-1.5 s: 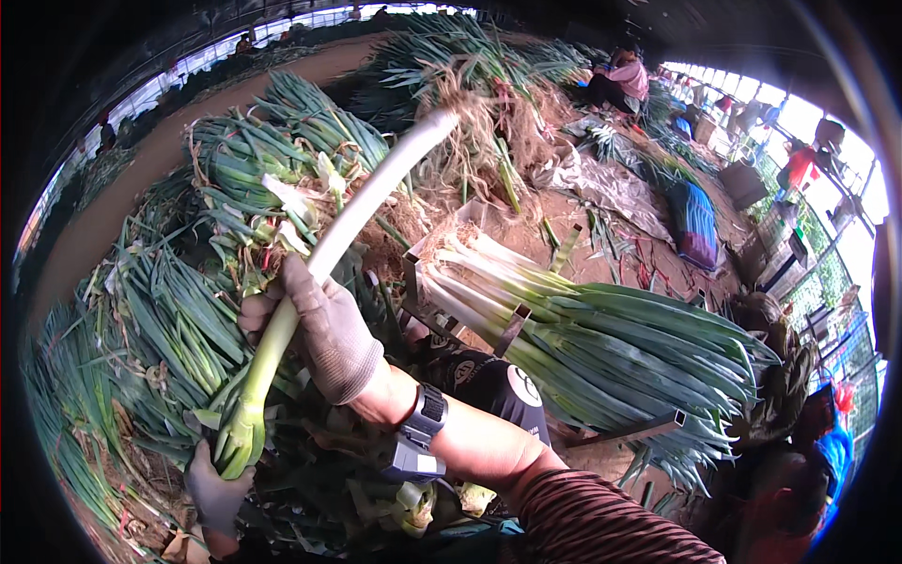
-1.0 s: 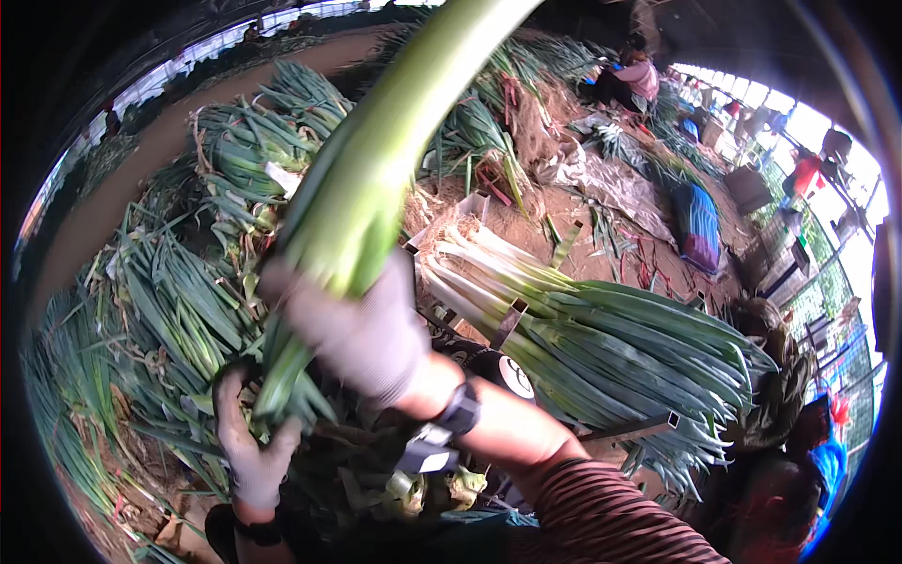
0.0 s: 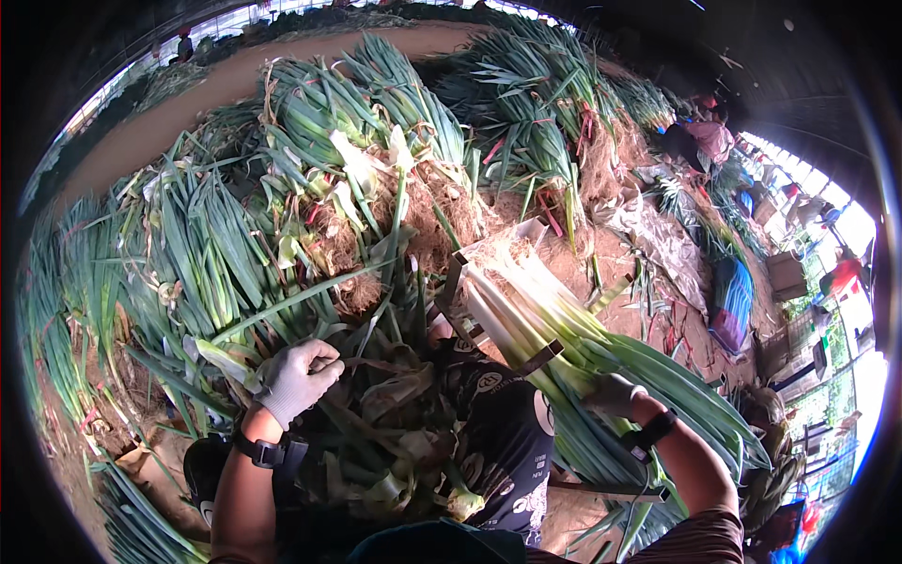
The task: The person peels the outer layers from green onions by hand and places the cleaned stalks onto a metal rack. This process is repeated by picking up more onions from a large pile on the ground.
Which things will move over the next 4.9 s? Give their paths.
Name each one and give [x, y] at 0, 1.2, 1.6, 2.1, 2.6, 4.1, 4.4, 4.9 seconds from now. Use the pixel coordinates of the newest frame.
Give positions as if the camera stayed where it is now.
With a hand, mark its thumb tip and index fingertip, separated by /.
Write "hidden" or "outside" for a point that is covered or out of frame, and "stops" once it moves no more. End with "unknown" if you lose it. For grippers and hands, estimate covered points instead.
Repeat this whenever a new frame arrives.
green onion: [571, 374] [547, 369] [556, 363] hidden hidden hidden hidden hidden
green onion: hidden hidden [210, 323] [210, 323] [210, 323] [230, 320] [224, 383] [233, 377]
left hand: [338, 367]/[332, 360] [250, 381]/[247, 374] [193, 357]/[201, 351] [159, 384]/[168, 383] [156, 394]/[164, 393] [250, 464]/[247, 439] [192, 387]/[194, 378] [212, 394]/[215, 388]
right hand: [583, 407]/[590, 399] [554, 392]/[555, 369] [559, 373]/[565, 360] [266, 412]/[272, 411] [252, 415]/[259, 404] [327, 425]/[323, 425] [308, 413]/[309, 399] [237, 414]/[230, 382]

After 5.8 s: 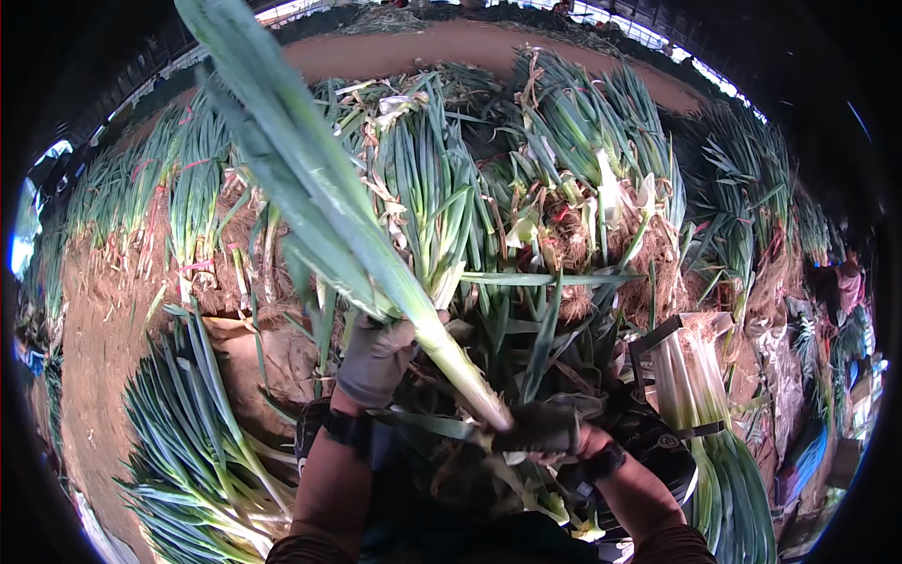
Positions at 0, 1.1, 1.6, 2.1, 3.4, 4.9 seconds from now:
green onion: [409, 299] [413, 301] [412, 279] [396, 334] [392, 297] [319, 273]
left hand: [415, 319]/[410, 281] [541, 403]/[537, 386] [482, 441]/[481, 424] [385, 327]/[397, 308] [387, 307]/[385, 292] [311, 241]/[324, 250]
right hand: [495, 441]/[496, 422] [509, 377]/[526, 365] [517, 383]/[523, 376] [520, 431]/[498, 433] [475, 429]/[471, 406] [443, 451]/[441, 439]

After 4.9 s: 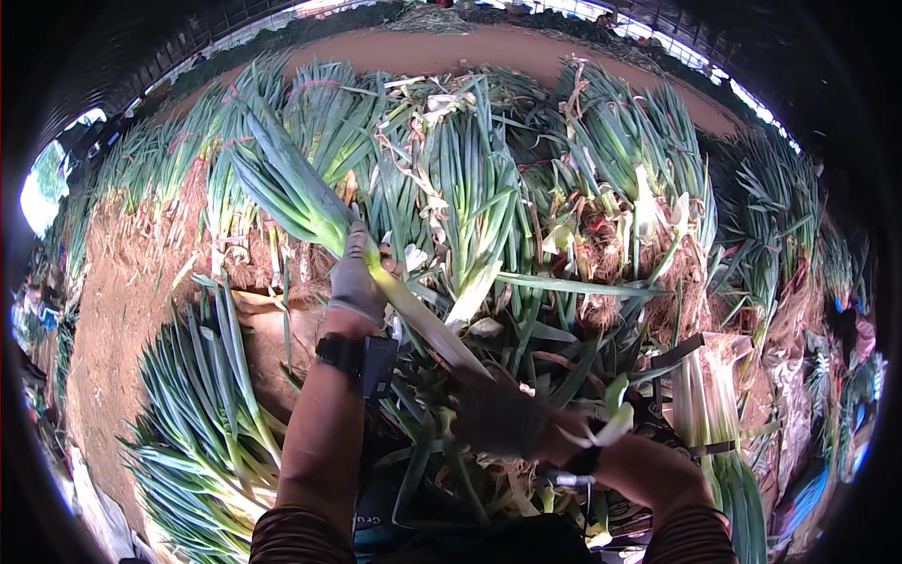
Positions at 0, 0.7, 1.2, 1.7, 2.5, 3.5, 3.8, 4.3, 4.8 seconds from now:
green onion: [364, 254] [392, 255] [455, 307] [409, 275] [341, 252] [343, 261] [356, 265] stops
left hand: [356, 223]/[367, 234] [373, 222]/[402, 218] [442, 295]/[481, 248] [357, 237]/[425, 236] [300, 218]/[330, 213] [319, 223]/[369, 201] [338, 227]/[372, 211] stops
right hand: [464, 441]/[462, 429] [559, 402]/[576, 371] [486, 324]/[481, 318] [549, 353]/[541, 360] [565, 468]/[604, 393] [503, 414]/[508, 391] [496, 398]/[515, 395] [481, 387]/[502, 375] [475, 394]/[489, 379]

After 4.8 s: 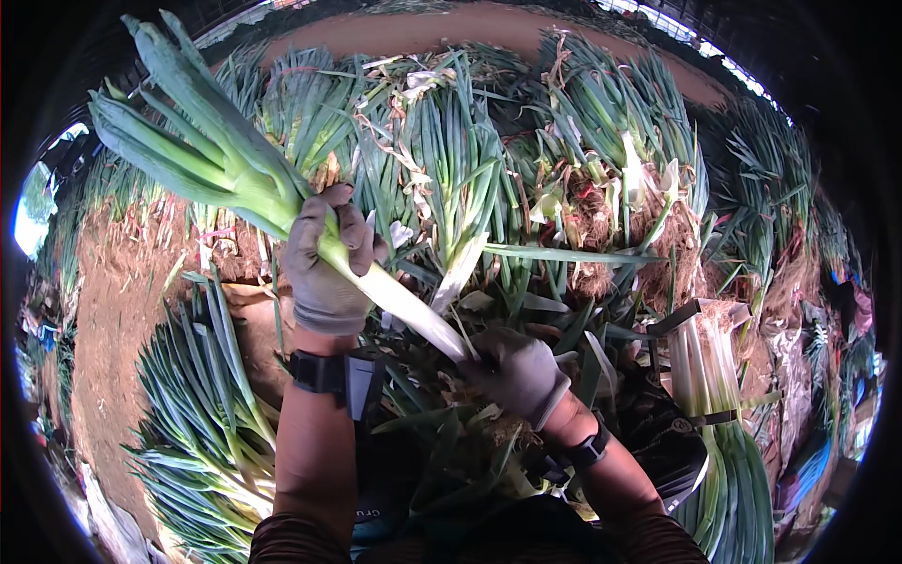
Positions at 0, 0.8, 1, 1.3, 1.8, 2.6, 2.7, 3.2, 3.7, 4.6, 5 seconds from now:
green onion: [327, 243] [197, 243] [162, 338] [189, 459] [212, 448] stops
green onion: hidden hidden hidden hidden [476, 270] [489, 193] [492, 209] [494, 324] [408, 274] [447, 259] [441, 256]
left hand: [306, 209]/[344, 191] [204, 215]/[209, 217] [169, 320]/[172, 331] [173, 444]/[174, 449] [247, 416]/[249, 416] [282, 305]/[278, 289] [358, 298]/[364, 284] [517, 351]/[523, 338] [418, 330]/[433, 299] [467, 306]/[465, 302] [542, 426]/[543, 412]
right hand: [464, 367]/[477, 351] [566, 448]/[578, 430] [560, 420]/[569, 402] [499, 334]/[496, 314] [475, 341]/[490, 337] [502, 261]/[499, 277] [521, 313]/[515, 331] [549, 365]/[533, 363] [548, 362]/[564, 350] [512, 372]/[535, 330] [517, 373]/[547, 326]

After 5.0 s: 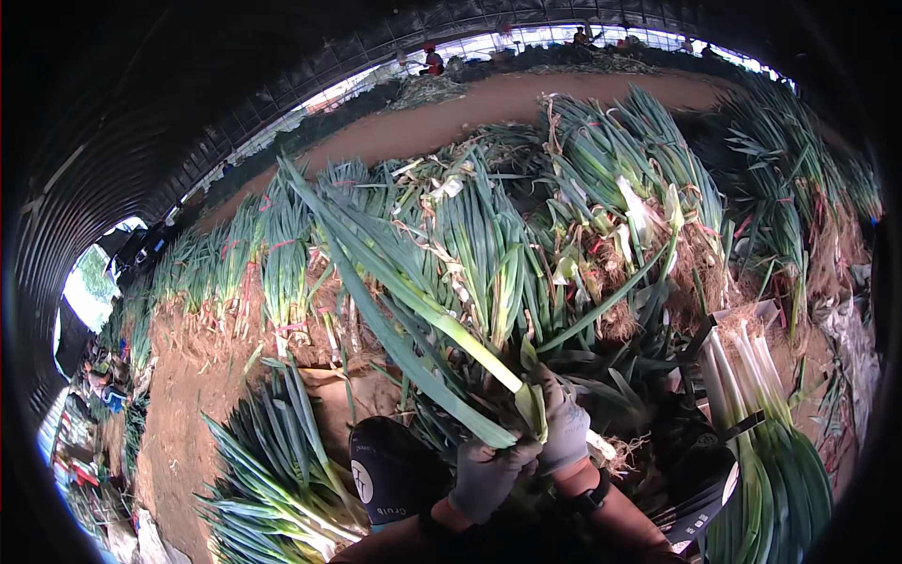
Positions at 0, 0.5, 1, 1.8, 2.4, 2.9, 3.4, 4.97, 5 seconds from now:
green onion: [448, 327] [432, 330] [379, 362] [276, 419] [511, 287] [820, 405] [747, 467] [742, 437] [742, 437]
left hand: [529, 444]/[532, 434] [446, 371]/[440, 330] [374, 341]/[385, 342] [300, 390]/[308, 397] [528, 349]/[525, 344] [497, 329]/[492, 327] [500, 361]/[497, 361] [419, 330]/[426, 335] [422, 327]/[430, 332]
right hand: [520, 409]/[540, 368] [503, 431]/[501, 428] [536, 491]/[539, 479] [687, 452]/[665, 475] [631, 375]/[603, 337] [844, 415]/[854, 390] [773, 478]/[783, 471] [483, 386]/[487, 395] [485, 384]/[488, 394]

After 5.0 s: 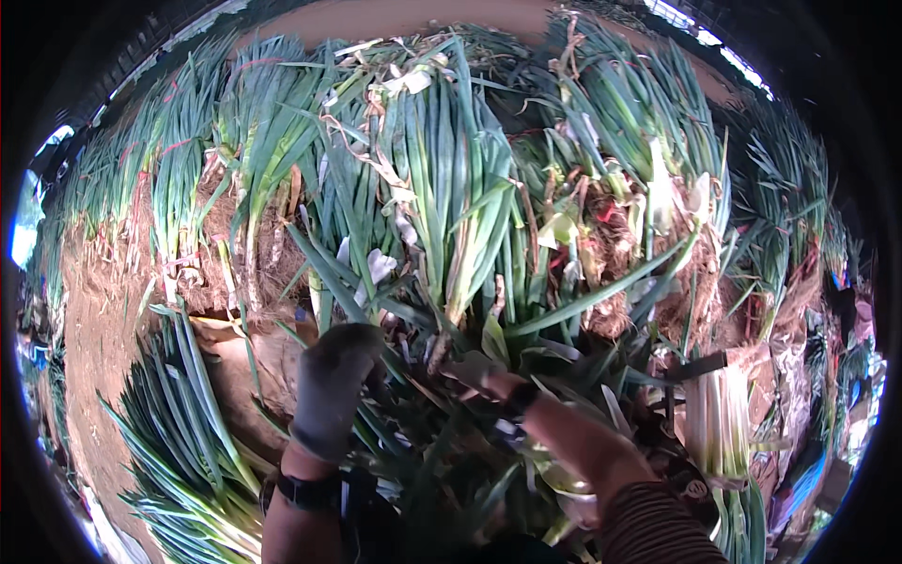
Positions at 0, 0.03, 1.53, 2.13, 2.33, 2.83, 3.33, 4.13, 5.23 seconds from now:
green onion: [465, 275] [465, 275] [476, 386] [458, 404] [466, 400] [459, 433] [489, 424] [489, 422] [521, 325]
left hand: [370, 342]/[381, 345] [376, 338]/[387, 341] [547, 486]/[555, 485] [459, 443]/[476, 417] [482, 464]/[493, 431] [458, 491]/[470, 442] [501, 463]/[504, 451] [491, 463]/[498, 437] [473, 534]/[466, 527]
right hand: [439, 370]/[441, 376] [441, 363]/[441, 372] [586, 516]/[588, 478] [568, 516]/[571, 471] [553, 471]/[535, 460] [543, 501]/[546, 472] [526, 509]/[536, 496] [521, 548]/[517, 513] [549, 451]/[570, 426]

